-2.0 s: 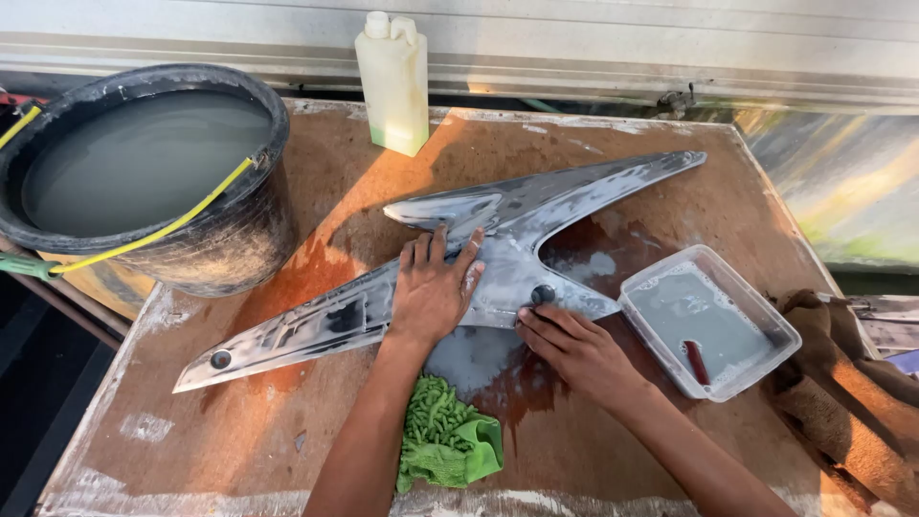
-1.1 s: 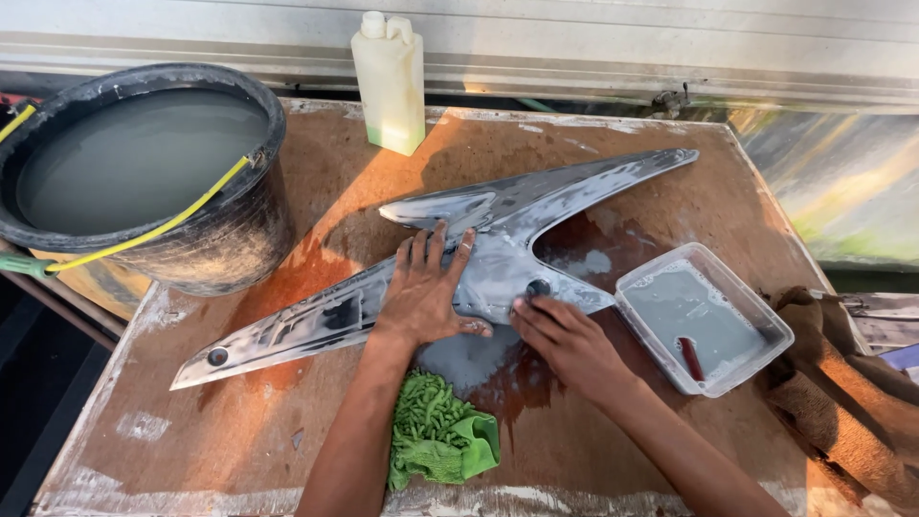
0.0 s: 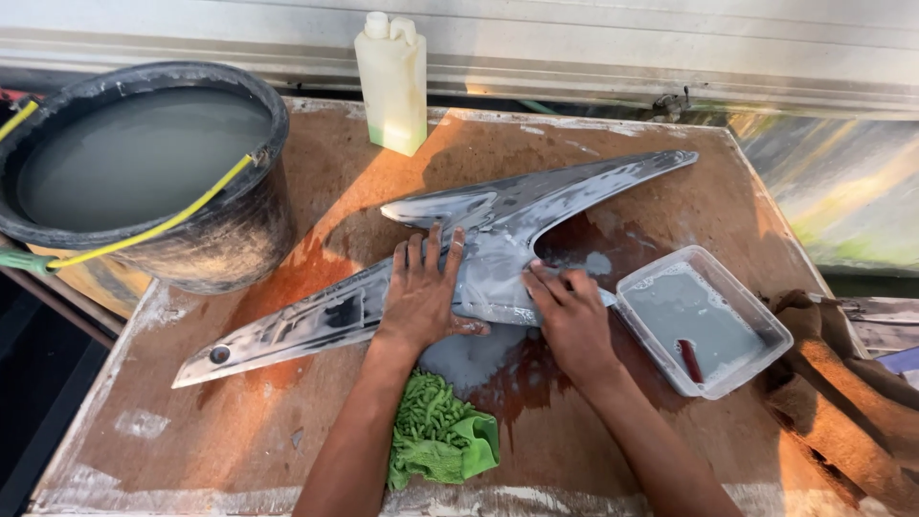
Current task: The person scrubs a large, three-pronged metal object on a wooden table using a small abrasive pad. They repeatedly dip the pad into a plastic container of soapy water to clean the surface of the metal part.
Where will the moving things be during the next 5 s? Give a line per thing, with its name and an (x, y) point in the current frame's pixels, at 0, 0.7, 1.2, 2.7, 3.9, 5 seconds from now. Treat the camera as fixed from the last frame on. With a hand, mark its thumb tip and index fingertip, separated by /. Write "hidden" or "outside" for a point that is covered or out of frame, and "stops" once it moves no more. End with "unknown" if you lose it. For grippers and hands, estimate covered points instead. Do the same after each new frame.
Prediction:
right hand: (533, 300)/(522, 269) (522, 316)/(505, 295) (531, 314)/(501, 295) (502, 313)/(478, 297) (527, 289)/(506, 267) (519, 329)/(496, 310)

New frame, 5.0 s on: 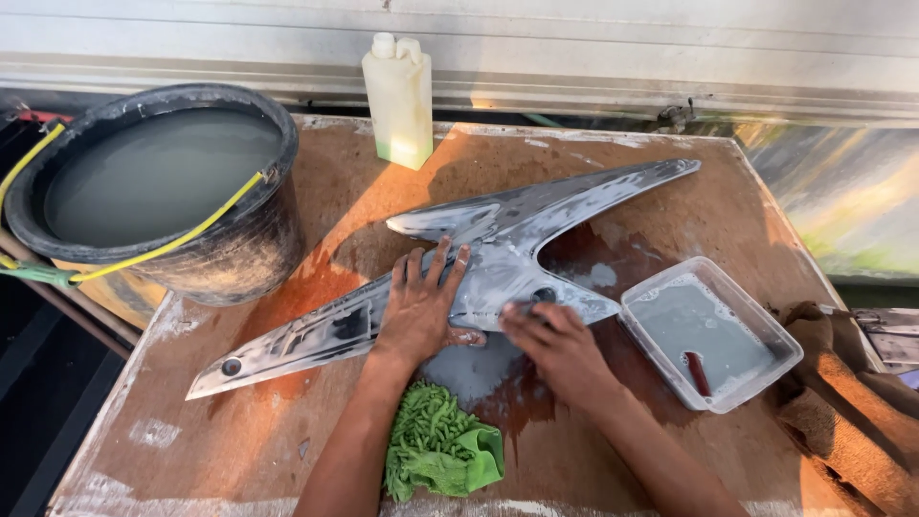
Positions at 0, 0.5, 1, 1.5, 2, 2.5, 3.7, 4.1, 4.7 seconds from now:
small dark abrasive pad: (527, 310) (518, 311) (509, 312) (551, 280) (494, 306) (540, 275) (511, 311) (527, 302) (523, 314)
right hand: (521, 339)/(498, 321) (555, 309)/(526, 283) (511, 334)/(484, 320) (538, 299)/(511, 275) (489, 331)/(468, 317) (527, 295)/(504, 273) (506, 336)/(479, 320) (527, 325)/(503, 309) (519, 341)/(493, 328)

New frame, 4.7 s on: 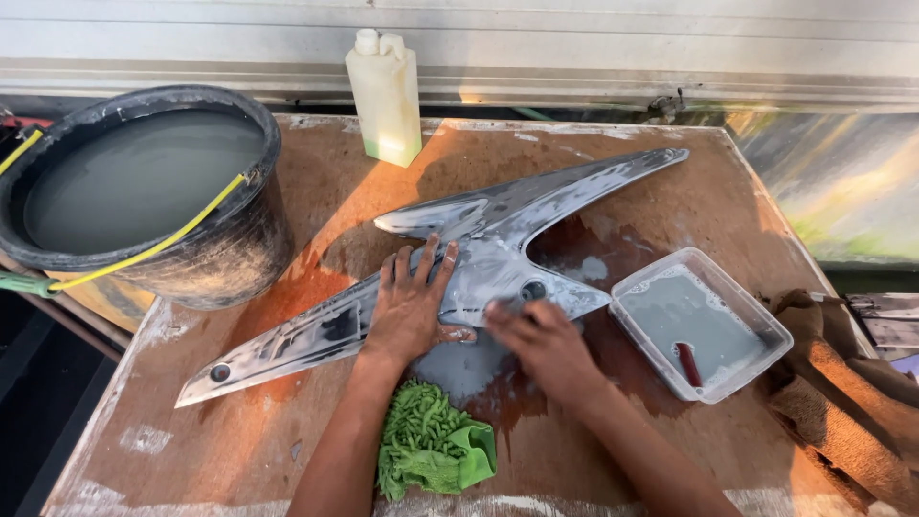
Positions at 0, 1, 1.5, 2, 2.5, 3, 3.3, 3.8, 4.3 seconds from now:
small dark abrasive pad: (515, 307) (521, 286) (514, 285) (525, 291) (517, 291) (524, 303) (511, 297) (492, 284) (488, 283)
right hand: (512, 334)/(485, 322) (509, 311)/(490, 294) (499, 312)/(480, 295) (510, 317)/(496, 304) (508, 312)/(485, 295) (514, 330)/(488, 313) (507, 312)/(485, 307) (487, 306)/(459, 292) (482, 306)/(456, 285)

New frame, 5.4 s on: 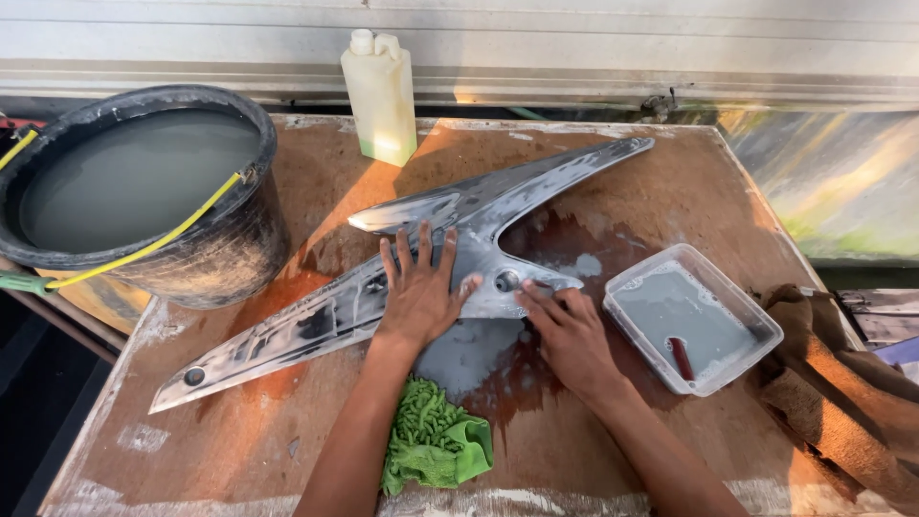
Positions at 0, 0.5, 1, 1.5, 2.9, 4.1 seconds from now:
small dark abrasive pad: (547, 293) (535, 297) (532, 309) (526, 313) (521, 305) (508, 311)
left hand: (478, 276)/(452, 234) (482, 264)/(439, 217) (475, 276)/(433, 226) (468, 272)/(432, 226) (473, 272)/(422, 226) (470, 270)/(424, 228)
right hand: (539, 317)/(518, 293) (529, 323)/(508, 305) (536, 338)/(508, 326) (523, 344)/(501, 331) (526, 333)/(498, 324) (518, 336)/(485, 331)

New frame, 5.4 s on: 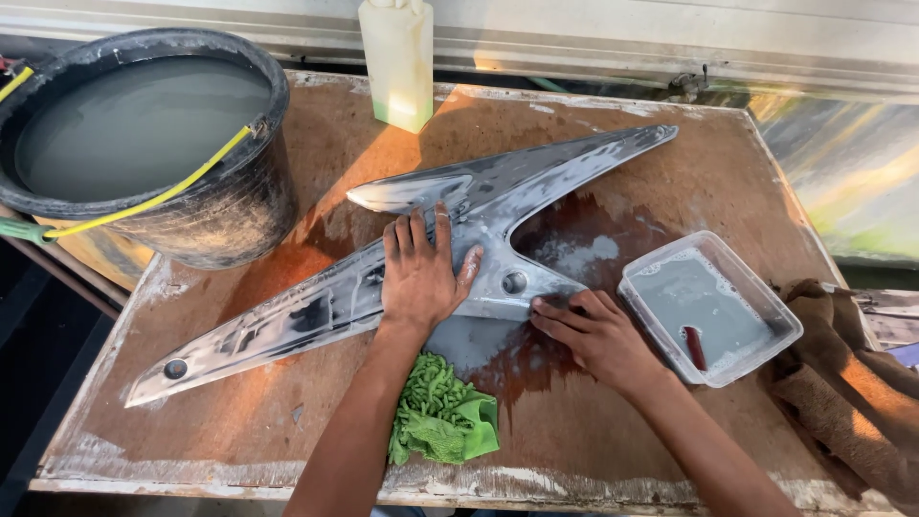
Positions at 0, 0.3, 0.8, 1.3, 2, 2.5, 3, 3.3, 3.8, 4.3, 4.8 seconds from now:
small dark abrasive pad: (559, 302) (533, 297) (525, 301) (518, 298) (537, 300) (559, 293) (572, 289) (573, 290) (549, 296) (546, 304) (566, 297)
right hand: (567, 328)/(531, 320) (545, 323)/(507, 315) (537, 332)/(496, 319) (529, 323)/(491, 315) (531, 328)/(506, 315) (550, 320)/(524, 293) (554, 314)/(533, 288) (560, 309)/(536, 287) (539, 328)/(516, 307) (539, 333)/(508, 315) (564, 324)/(531, 301)

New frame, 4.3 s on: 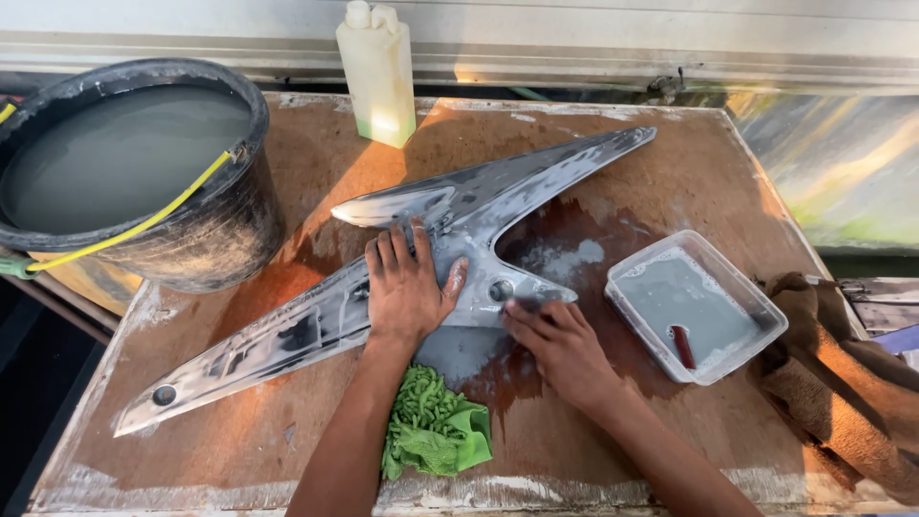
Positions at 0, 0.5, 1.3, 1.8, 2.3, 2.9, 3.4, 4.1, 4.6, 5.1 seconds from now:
small dark abrasive pad: (533, 306) (553, 298) (555, 292) (556, 288) (552, 281) (508, 263) (508, 262) (537, 284) (548, 275) (549, 275)
right hand: (527, 334)/(497, 317) (552, 324)/(518, 303) (537, 301)/(514, 279) (549, 304)/(523, 286) (548, 296)/(518, 283) (512, 281)/(488, 271) (517, 280)/(485, 271) (536, 289)/(520, 277) (531, 283)/(529, 270) (529, 283)/(528, 270)

